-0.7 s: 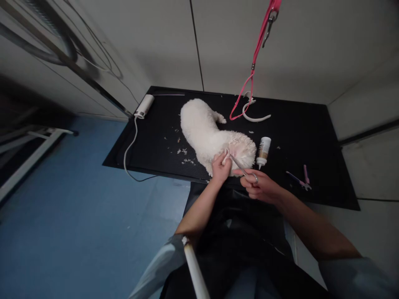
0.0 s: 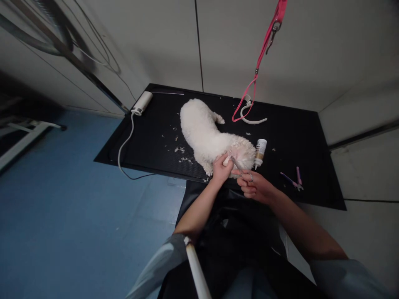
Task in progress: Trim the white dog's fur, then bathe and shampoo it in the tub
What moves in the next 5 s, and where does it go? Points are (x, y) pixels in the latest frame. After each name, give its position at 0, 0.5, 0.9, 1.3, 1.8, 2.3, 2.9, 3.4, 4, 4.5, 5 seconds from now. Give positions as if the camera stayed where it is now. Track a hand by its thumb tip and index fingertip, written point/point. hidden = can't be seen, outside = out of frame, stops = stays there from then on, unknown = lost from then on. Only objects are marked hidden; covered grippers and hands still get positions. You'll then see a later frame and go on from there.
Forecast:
small metal scissors: (241, 169) (241, 168) (242, 170) (240, 171) (242, 175) (239, 175) (244, 180) (240, 174) (252, 183) (261, 181) (262, 187)
fluffy white dog: (211, 140) (210, 140) (210, 140) (210, 140) (210, 141) (210, 141) (212, 141) (214, 142) (217, 144) (224, 141) (225, 140)
left hand: (230, 159)/(231, 153) (231, 160)/(231, 154) (230, 162)/(231, 156) (229, 163)/(230, 157) (228, 165)/(229, 159) (228, 166)/(229, 161) (229, 165)/(230, 162) (231, 165)/(233, 162) (238, 168)/(240, 162) (247, 165)/(250, 161) (244, 173)/(249, 169)
right hand: (239, 178)/(232, 173) (243, 174)/(236, 176) (242, 177)/(236, 173) (241, 175)/(234, 176) (244, 181)/(237, 180) (237, 178)/(233, 177) (249, 184)/(239, 185) (239, 179)/(235, 177) (256, 194)/(248, 188) (268, 186)/(255, 186) (268, 188)/(257, 188)

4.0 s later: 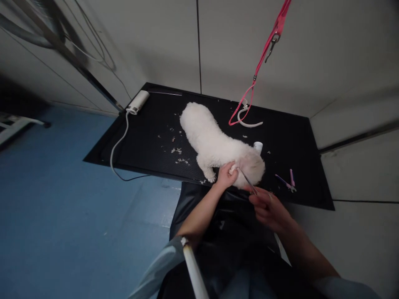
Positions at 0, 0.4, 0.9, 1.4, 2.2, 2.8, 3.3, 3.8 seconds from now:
small metal scissors: (249, 184) (257, 181) (258, 187) (254, 185) (257, 190) (257, 190) (258, 191) (262, 193)
fluffy white dog: (214, 145) (221, 142) (222, 141) (223, 143) (222, 148) (222, 150) stops
left hand: (234, 169)/(236, 163) (243, 166)/(246, 162) (241, 174)/(245, 170) (242, 173)/(244, 169) (239, 175)/(241, 170) (241, 175)/(243, 172) (242, 177)/(243, 175) (243, 178)/(245, 175)
right hand: (253, 194)/(245, 188) (264, 186)/(251, 187) (264, 188)/(254, 189) (256, 184)/(250, 179) (261, 190)/(252, 188) (254, 189)/(250, 186) (257, 191)/(251, 190) (258, 198)/(253, 191)

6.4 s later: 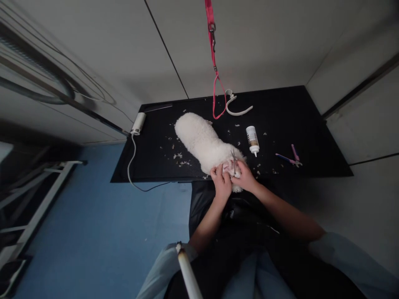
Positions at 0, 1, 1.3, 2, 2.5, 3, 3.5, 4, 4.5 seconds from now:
small metal scissors: (234, 162) (272, 170) (260, 188) (251, 177) (251, 174) (251, 172) (263, 178) (227, 149) (237, 156)
left hand: (223, 172)/(221, 164) (237, 167)/(234, 163) (240, 168)/(236, 163) (238, 167)/(237, 161) (241, 167)/(237, 159) (238, 164)/(236, 157) (237, 162)/(234, 155) (216, 171)/(213, 163) (223, 170)/(223, 163)
right hand: (230, 176)/(229, 162) (283, 181)/(277, 167) (265, 198)/(255, 181) (253, 185)/(246, 178) (255, 185)/(246, 176) (259, 183)/(248, 174) (258, 191)/(252, 177) (223, 157)/(225, 155) (231, 164)/(232, 160)

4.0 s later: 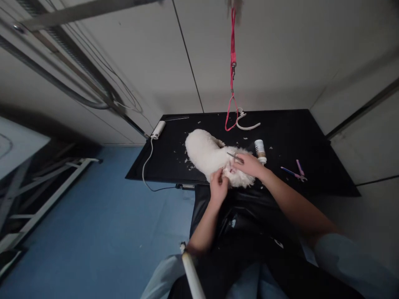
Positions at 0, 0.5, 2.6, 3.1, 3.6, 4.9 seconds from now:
small metal scissors: (236, 157) (244, 165) hidden hidden (223, 184) (251, 197)
fluffy white dog: (214, 159) (217, 160) (212, 157) (214, 160) (215, 162) (223, 159)
left hand: (224, 176)/(222, 169) (230, 177)/(230, 170) (204, 160)/(203, 165) unknown
right hand: (232, 164)/(233, 162) (239, 171)/(240, 168) unknown

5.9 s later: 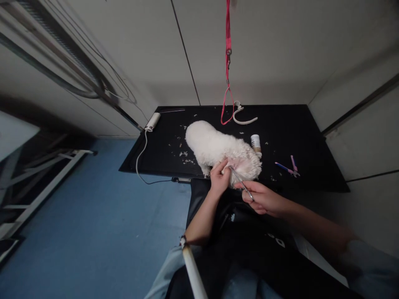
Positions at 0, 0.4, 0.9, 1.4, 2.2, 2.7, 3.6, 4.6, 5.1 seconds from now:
small metal scissors: (243, 185) (244, 178) (247, 179) (249, 180) (248, 179) (250, 178) (252, 186) (263, 182) (262, 181)
fluffy white dog: (219, 151) (220, 151) (221, 152) (221, 152) (221, 152) (222, 152) (223, 153) (231, 149) (230, 148)
left hand: (226, 167)/(228, 160) (228, 166)/(231, 159) (230, 167)/(233, 161) (231, 168)/(233, 163) (231, 168)/(232, 163) (233, 167)/(234, 161) (233, 170)/(231, 172) (248, 164)/(246, 165) (246, 162)/(243, 163)
right hand: (241, 198)/(232, 186) (246, 183)/(238, 184) (248, 187)/(240, 185) (248, 189)/(242, 185) (246, 189)/(240, 184) (248, 186)/(242, 183) (248, 188)/(243, 186) (259, 184)/(255, 182) (257, 182)/(254, 180)

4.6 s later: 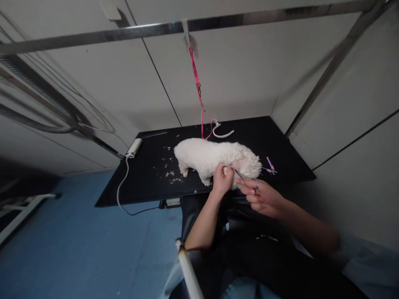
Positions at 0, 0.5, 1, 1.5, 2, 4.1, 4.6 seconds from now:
small metal scissors: (244, 180) (242, 179) (255, 174) (234, 145) (241, 160) hidden (198, 172)
fluffy white dog: (214, 159) (213, 158) (212, 159) (208, 158) (212, 155) (196, 160) (196, 162)
left hand: (231, 169)/(229, 171) (229, 168)/(226, 169) (228, 164)/(229, 159) (221, 164)/(220, 155) (228, 161)/(227, 156) (193, 162)/(194, 163) (185, 167)/(185, 168)
right hand: (241, 183)/(237, 182) (238, 181)/(235, 180) (247, 183)/(242, 171) (229, 160)/(225, 148) (247, 171)/(240, 155) (204, 157)/(205, 157) (200, 176)/(192, 167)

